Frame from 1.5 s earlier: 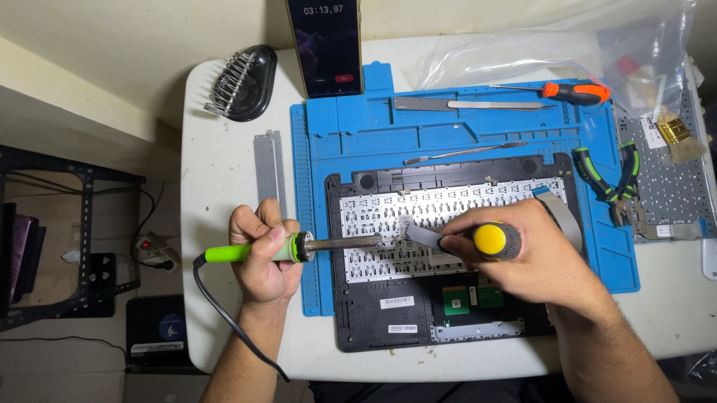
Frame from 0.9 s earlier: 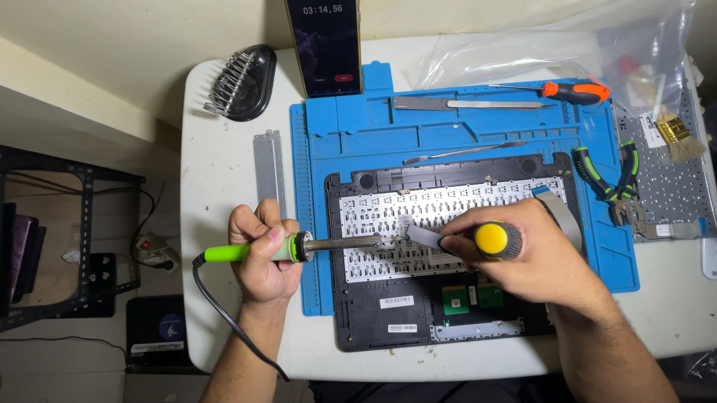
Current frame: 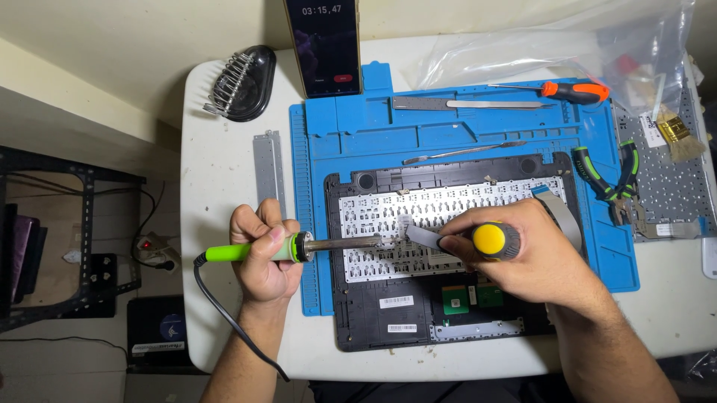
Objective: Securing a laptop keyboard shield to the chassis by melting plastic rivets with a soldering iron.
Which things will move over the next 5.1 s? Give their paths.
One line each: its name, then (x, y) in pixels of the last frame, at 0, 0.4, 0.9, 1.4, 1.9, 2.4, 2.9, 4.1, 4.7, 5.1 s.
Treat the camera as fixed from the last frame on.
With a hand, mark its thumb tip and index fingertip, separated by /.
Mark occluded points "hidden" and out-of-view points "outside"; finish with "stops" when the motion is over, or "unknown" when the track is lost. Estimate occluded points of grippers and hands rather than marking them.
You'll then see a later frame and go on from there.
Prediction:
green-handled soldering iron: (294, 247) (294, 247) (294, 247) (294, 248) (293, 250) (293, 250) (293, 250) (295, 250) (274, 244) (251, 228)
black and yellow screwdriver: (493, 241) (493, 241) (492, 241) (493, 241) (491, 242) (490, 243) (489, 243) (493, 241) (487, 231) (434, 145)
dark plastic strip: (431, 240) (431, 240) (430, 239) (431, 240) (429, 239) (429, 240) (429, 241) (431, 241) (438, 218) (407, 134)
left hand: (277, 231)/(261, 244) (278, 231)/(262, 244) (279, 230)/(261, 243) (279, 230)/(261, 243) (277, 233)/(261, 246) (279, 235)/(261, 247) (278, 236)/(260, 247) (280, 236)/(262, 247) (260, 232)/(244, 247) (231, 220)/(225, 230)
right hand: (443, 245)/(437, 244) (443, 246)/(437, 245) (442, 244)/(437, 245) (443, 246)/(436, 245) (441, 246)/(436, 245) (443, 250)/(436, 245) (442, 249)/(435, 246) (442, 248)/(437, 245) (459, 231)/(446, 222) (447, 166)/(437, 139)

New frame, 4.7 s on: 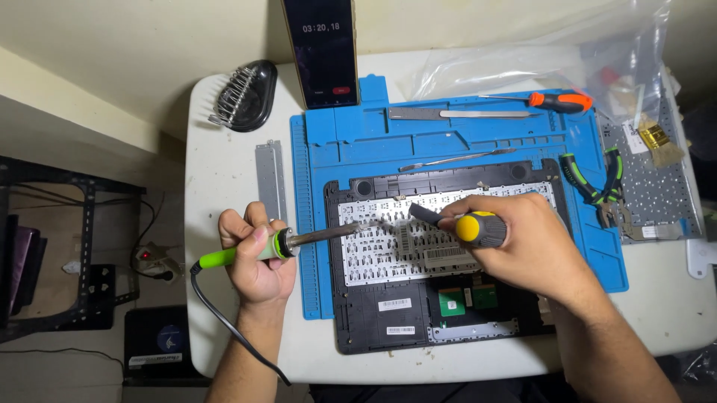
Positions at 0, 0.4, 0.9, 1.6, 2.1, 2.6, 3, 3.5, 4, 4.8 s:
green-handled soldering iron: (277, 244) (255, 229) (241, 226) (244, 246) (246, 246) (251, 251) (280, 265) (286, 265) (285, 263) (293, 266)
black and yellow screwdriver: (481, 229) (430, 149) (504, 127) (439, 164) (439, 169) (438, 186) (437, 189) (437, 188) (439, 190) (434, 196)
dark plastic strip: (435, 218) (404, 139) (423, 155) stops
left hand: (263, 232)/(248, 247) (235, 222)/(229, 231) (216, 218)/(214, 227) (230, 239)/(216, 257) (231, 239)/(218, 259) (240, 244)/(225, 262) (283, 266)/(271, 273) (289, 266)/(280, 275) (291, 267)/(272, 271) (305, 277)/(284, 283)
right hand: (454, 230)/(442, 222) (442, 168)/(433, 143) (441, 131)/(463, 149) (492, 145)/(434, 176) (490, 153)/(432, 181) (485, 178)/(421, 200) (486, 189)/(420, 205) (485, 185)/(423, 202) (488, 191)/(423, 207) (473, 197)/(422, 214)

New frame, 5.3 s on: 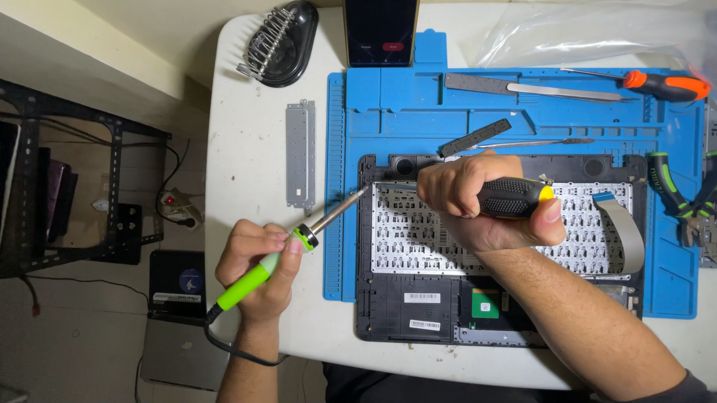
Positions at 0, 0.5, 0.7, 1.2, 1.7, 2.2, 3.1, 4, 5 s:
green-handled soldering iron: (298, 242) (287, 223) (286, 216) (287, 210) stops
left hand: (295, 243)/(282, 249) (270, 212)/(253, 237) (270, 205)/(251, 227) (271, 199)/(252, 216) (276, 198)/(256, 216) (273, 198)/(256, 216) (271, 202)/(253, 221) (274, 199)/(251, 223) (274, 204)/(253, 228)
right hand: (546, 209)/(476, 212) (547, 202)/(472, 209) (550, 198)/(473, 206) (552, 193)/(475, 205) (550, 193)/(475, 205) (552, 196)/(474, 207) (553, 195)/(474, 206) (564, 205)/(477, 214) (552, 195)/(475, 206)

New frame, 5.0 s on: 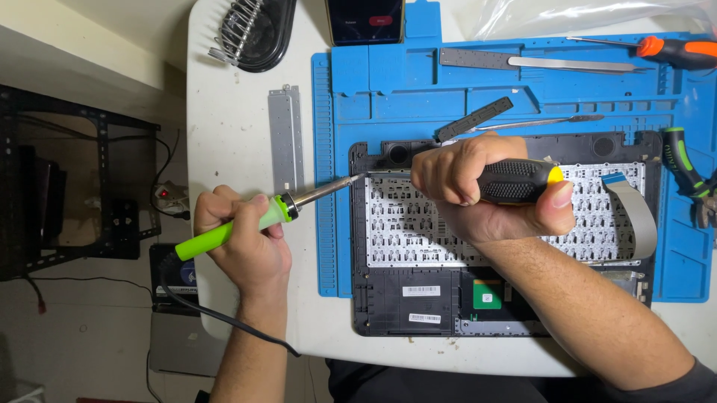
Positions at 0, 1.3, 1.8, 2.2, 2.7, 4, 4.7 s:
black and yellow screwdriver: (497, 181) (496, 182) (492, 184) (496, 180) (501, 176) (501, 162) (507, 161)
left hand: (258, 201)/(238, 228) (257, 202)/(236, 228) (258, 201)/(235, 228) (259, 201)/(236, 228) (256, 201)/(238, 226) (243, 203)/(225, 228) (244, 204)/(226, 227)
right hand: (560, 189)/(473, 199) (556, 193)/(472, 199) (552, 199)/(469, 203) (557, 187)/(471, 197) (560, 182)/(475, 193) (575, 159)/(480, 179) (578, 157)/(482, 178)

